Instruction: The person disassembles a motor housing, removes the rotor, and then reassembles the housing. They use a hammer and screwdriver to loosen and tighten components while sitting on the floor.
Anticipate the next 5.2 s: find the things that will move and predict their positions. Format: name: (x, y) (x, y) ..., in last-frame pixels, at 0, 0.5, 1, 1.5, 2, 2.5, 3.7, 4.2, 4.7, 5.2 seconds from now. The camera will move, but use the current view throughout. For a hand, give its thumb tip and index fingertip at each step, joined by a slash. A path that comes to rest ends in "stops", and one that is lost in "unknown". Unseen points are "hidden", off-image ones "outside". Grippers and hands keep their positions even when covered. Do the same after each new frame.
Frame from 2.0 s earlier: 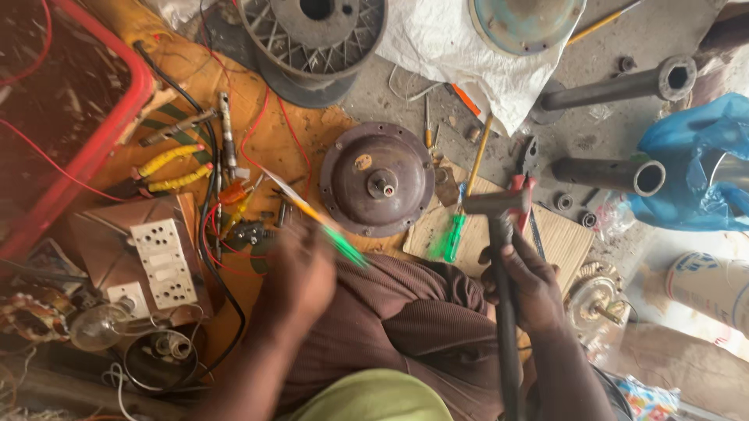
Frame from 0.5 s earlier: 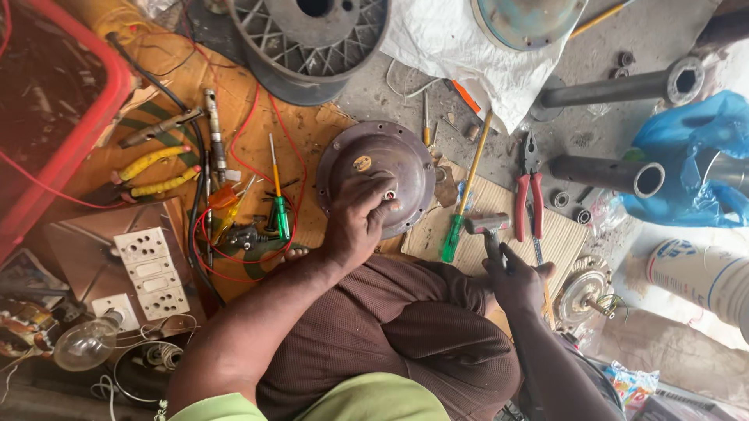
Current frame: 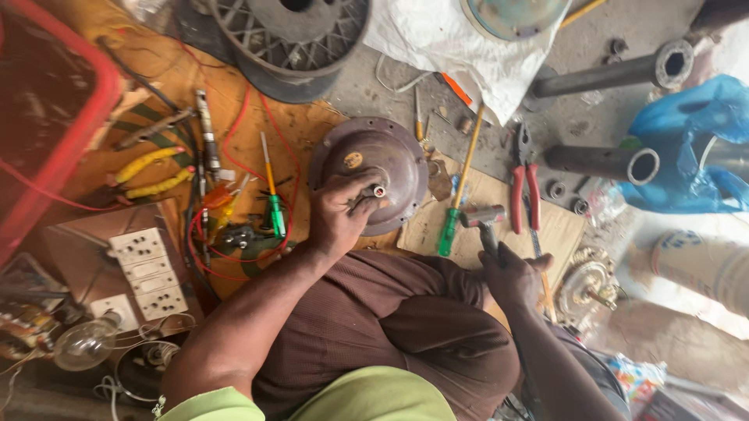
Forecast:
round brown motor housing: (369, 175) (368, 173) (368, 173) (368, 173) (369, 174) (387, 195) (365, 178) (370, 187) stops
short green-handled screwdriver: (272, 187) (261, 186) (407, 245) (401, 237) (389, 210) (394, 228) (382, 216) (384, 225) stops
metal hammer with dark handle: (494, 255) (492, 250) (503, 293) stops
left hand: (380, 193)/(375, 170) (274, 187)/(260, 171) (364, 214)/(364, 202) (361, 191)/(366, 179) (404, 161)/(405, 173) (435, 193)/(407, 217) (396, 186)/(379, 198) (403, 192)/(388, 202) stops
right hand: (484, 254)/(501, 240) (467, 248)/(491, 232) (402, 265)/(403, 241) (404, 250)/(403, 234) (399, 231)/(395, 217) (423, 151)/(423, 164) (480, 253)/(503, 245) (475, 252)/(501, 242) (443, 179)/(443, 184) (422, 245)/(416, 247)

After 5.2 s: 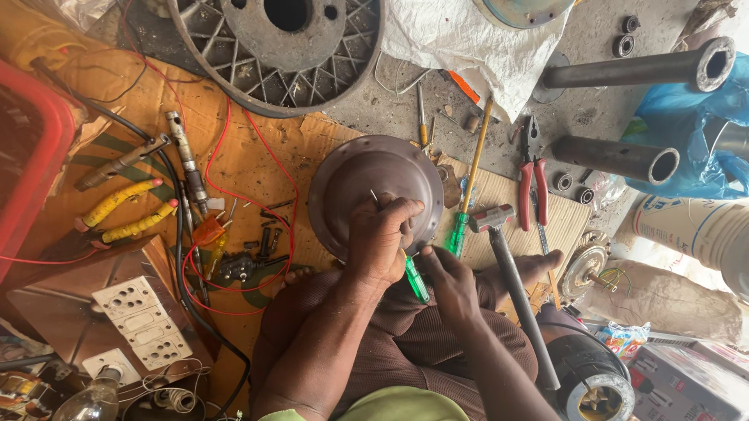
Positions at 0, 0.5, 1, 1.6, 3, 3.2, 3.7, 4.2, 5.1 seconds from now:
round brown motor housing: (376, 200) (375, 199) (376, 199) (373, 200) (375, 200) (388, 211) (430, 232) (389, 189) (379, 198)
short green-handled screwdriver: (400, 248) (400, 247) (400, 248) (397, 248) (402, 250) (417, 262) (449, 296) (417, 239) (404, 243)
metal hammer with dark handle: (516, 292) (516, 292) (516, 292) (502, 255) (509, 297) stops
left hand: (417, 204)/(397, 215) (415, 203)/(395, 215) (416, 205)/(396, 215) (412, 205)/(393, 215) (419, 209)/(400, 220) (440, 226)/(432, 241) (464, 251)/(459, 245) (433, 199)/(416, 207) (420, 200)/(405, 208)
right hand: (429, 248)/(420, 247) (436, 261)/(426, 257) (436, 264)/(426, 258) (496, 246)/(512, 243) (525, 238)/(521, 234) (479, 237)/(474, 227) (404, 174)/(403, 166) (549, 304)/(546, 300) (538, 305)/(538, 300)

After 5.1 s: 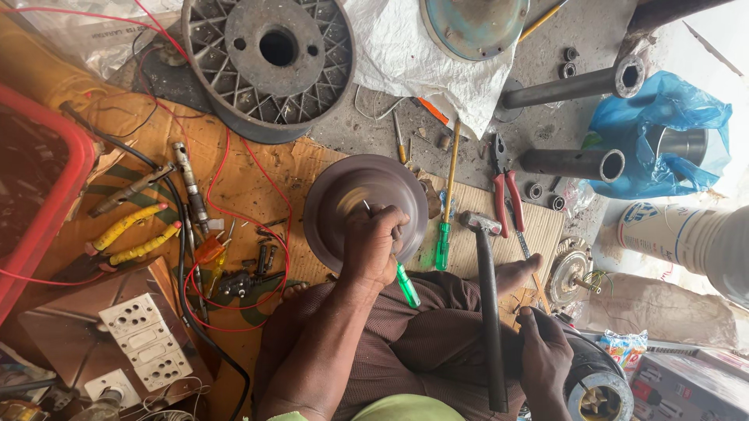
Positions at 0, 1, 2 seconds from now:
round brown motor housing: (366, 216) (365, 218) (349, 217)
metal hammer with dark handle: (489, 306) (489, 306) (508, 279)
right hand: (527, 313)/(527, 309) (491, 275)/(504, 266) (506, 222)/(507, 220)

